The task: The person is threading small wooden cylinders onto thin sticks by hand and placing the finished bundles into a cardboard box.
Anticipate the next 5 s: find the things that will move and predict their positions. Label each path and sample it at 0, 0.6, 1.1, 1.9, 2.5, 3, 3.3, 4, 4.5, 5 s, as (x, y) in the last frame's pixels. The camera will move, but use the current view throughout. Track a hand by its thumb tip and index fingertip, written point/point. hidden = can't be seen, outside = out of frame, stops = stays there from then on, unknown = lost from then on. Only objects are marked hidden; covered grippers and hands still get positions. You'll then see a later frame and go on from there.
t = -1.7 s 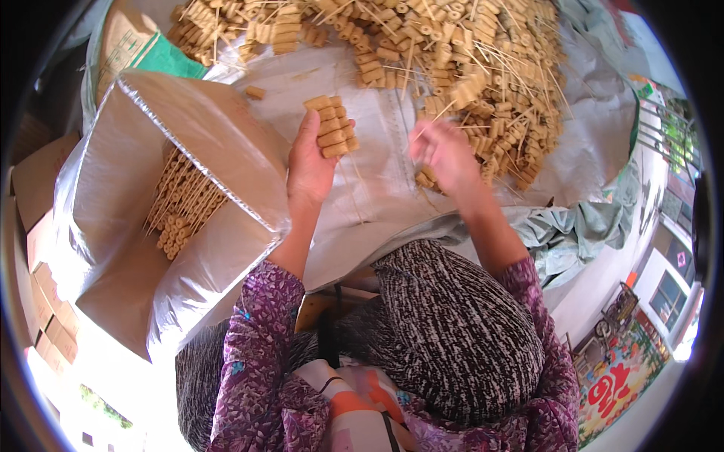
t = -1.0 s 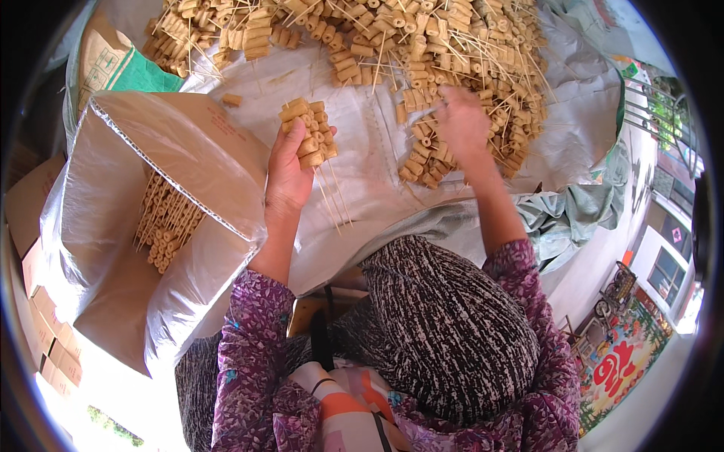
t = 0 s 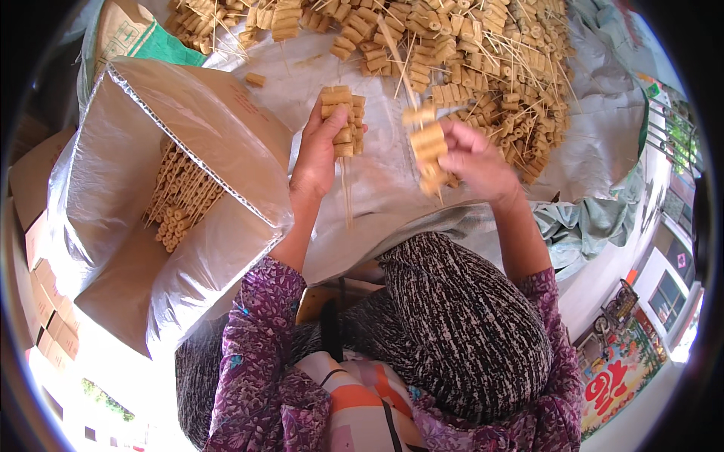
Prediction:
bundle of skewered cylinders: (343, 122) (373, 134) (372, 129) (349, 115) (338, 116) (350, 110) (358, 110) (355, 109) (363, 107) (424, 46)
stick threaded with cylinders: (428, 147) (377, 130) hidden hidden hidden hidden hidden hidden hidden hidden
left hand: (343, 103)/(349, 94) (355, 104)/(388, 116) (353, 97)/(383, 110) (348, 104)/(359, 94) (326, 109)/(348, 91) (352, 115)/(358, 91) (362, 116)/(372, 93) (325, 99)/(361, 89) (332, 99)/(369, 88) (322, 392)/(329, 382)
right hand: (439, 156)/(424, 140) (404, 120)/(398, 122) (374, 141)/(369, 112) (458, 107)/(454, 87) (437, 99)/(428, 72) (389, 88)/(371, 77) (393, 82)/(369, 74) (374, 106)/(384, 75) (356, 124)/(378, 69) (518, 42)/outside

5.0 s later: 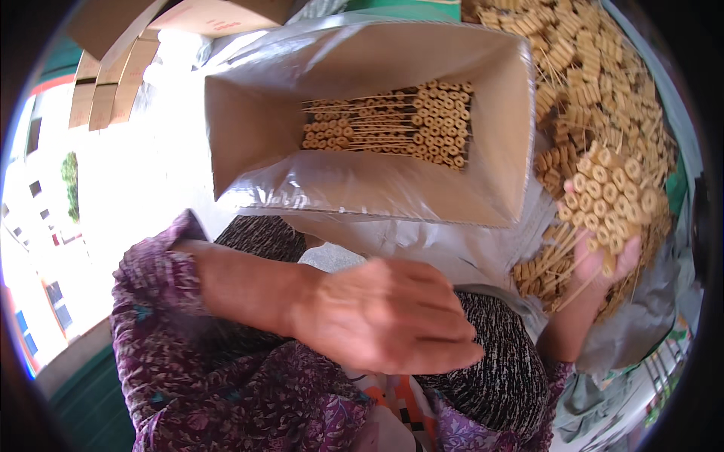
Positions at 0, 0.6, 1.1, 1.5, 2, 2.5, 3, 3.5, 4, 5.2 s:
bundle of skewered cylinders: (605, 201) (299, 128) (293, 134) (303, 140) (308, 138) (307, 136) (303, 137) (305, 139) (297, 137) (313, 132)
left hand: (446, 357)/(478, 345) (267, 190)/(266, 163) (270, 211)/(269, 184) (273, 220)/(274, 189) (275, 217)/(280, 182) (273, 213)/(277, 178) (272, 215)/(276, 178) (272, 216)/(276, 179) (274, 211)/(278, 181) (277, 200)/(282, 163)
right hand: (644, 233)/(620, 176) (329, 135)/(347, 129) (316, 129)/(290, 121) (325, 128)/(296, 119) (327, 138)/(299, 111) (313, 120)/(295, 101) (319, 116)/(294, 107) (320, 121)/(296, 106) (308, 122)/(292, 102) (331, 149)/(321, 114)

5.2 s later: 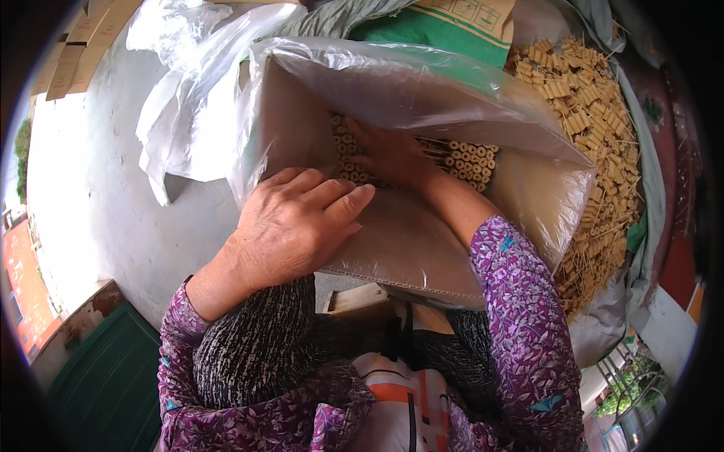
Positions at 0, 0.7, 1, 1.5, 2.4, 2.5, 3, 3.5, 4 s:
left hand: (342, 228)/(366, 191) (337, 232)/(360, 195) (336, 236)/(360, 200) (338, 233)/(361, 197) (327, 203)/(345, 172) (319, 204)/(337, 176) (293, 223)/(308, 209) (201, 220)/(186, 202) (225, 218)/(190, 197)
right hand: (355, 161)/(349, 119) (382, 146)/(391, 142) (380, 145)/(385, 140) (378, 129)/(385, 113) (466, 205)/(457, 182) (502, 223)/(498, 201) (553, 255)/(551, 242) (554, 265)/(554, 252) (552, 264)/(552, 250)

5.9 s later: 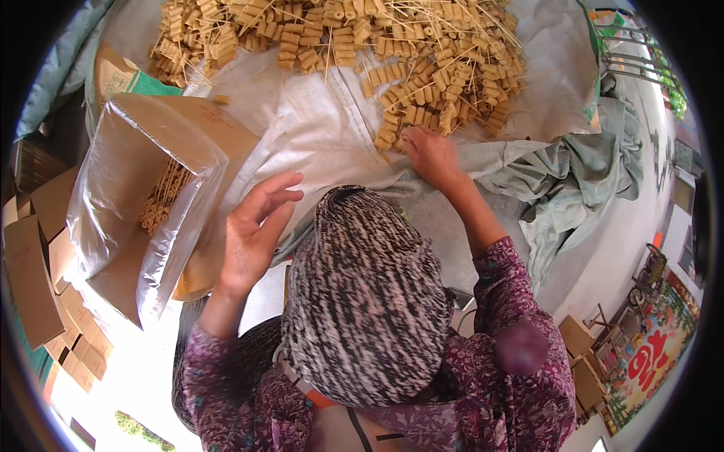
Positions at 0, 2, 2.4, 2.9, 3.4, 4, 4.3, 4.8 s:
bundle of skewered cylinders: hidden (286, 119) (297, 118) (288, 113) (289, 114) (287, 100) (292, 105) (280, 110)
left hand: (290, 212)/(295, 179) (297, 115)/(295, 103) (293, 110)/(292, 103) (269, 99)/(286, 93) (273, 99)/(287, 94) (270, 93)/(282, 87) (283, 95)/(294, 92) (267, 99)/(280, 95)
right hand: (408, 144)/(406, 137) (372, 109)/(361, 95) (418, 88)/(405, 81) (423, 95)/(410, 87) (424, 102)/(412, 88) (311, 66)/(314, 67) (303, 98)/(305, 93) (413, 82)/(411, 74)

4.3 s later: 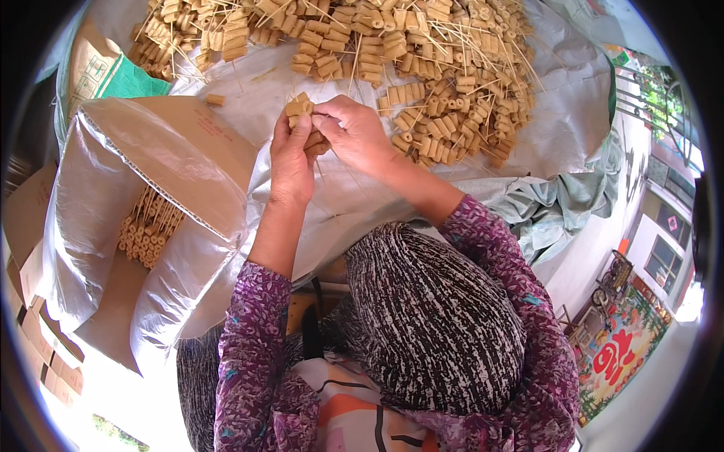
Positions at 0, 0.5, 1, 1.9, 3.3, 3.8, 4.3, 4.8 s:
bundle of skewered cylinders: (307, 123) (290, 125) (289, 125) (312, 123) (290, 148) (293, 128) (296, 129) (290, 133)
left hand: (300, 112)/(308, 107) (277, 113)/(289, 105) (267, 113)/(287, 107) (291, 116)/(319, 112) (292, 138)/(289, 128) (283, 117)/(286, 107) (273, 123)/(282, 111) (275, 121)/(290, 112)
right hand: (321, 117)/(322, 109) (432, 107)/(431, 98) (399, 140)/(386, 130) (322, 169)/(308, 162) (335, 139)/(343, 135) (332, 158)/(338, 158) (322, 169)/(326, 171) (387, 120)/(384, 112)

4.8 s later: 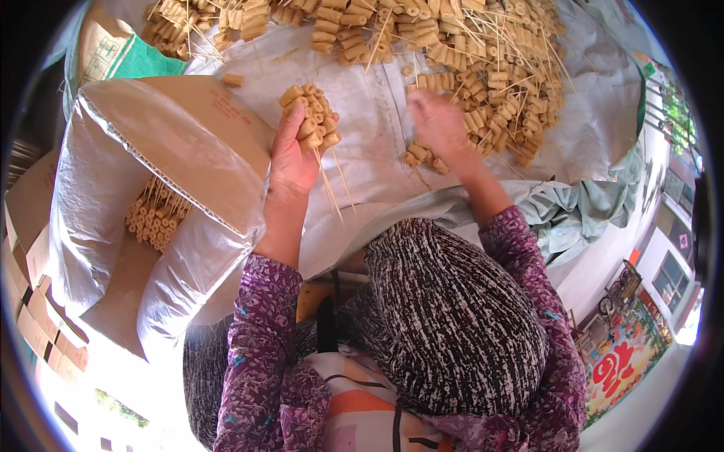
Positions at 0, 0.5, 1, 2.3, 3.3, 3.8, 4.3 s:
bundle of skewered cylinders: (311, 118) (308, 118) (315, 114) (312, 118) (318, 115) (330, 115) (312, 117)
stick threaded with cylinders: hidden hidden hidden hidden (402, 120) (385, 88) (370, 80)
left hand: (296, 104)/(312, 96) (293, 108)/(310, 96) (296, 109)/(312, 91) (286, 114)/(313, 97) (288, 109)/(314, 94) (311, 110)/(324, 95) (290, 110)/(304, 98)
right hand: (412, 109)/(409, 100) (433, 94)/(425, 71) (350, 109)/(348, 102) (403, 73)/(398, 77) (408, 152)/(401, 142) (431, 104)/(420, 99) (378, 92)/(381, 75)

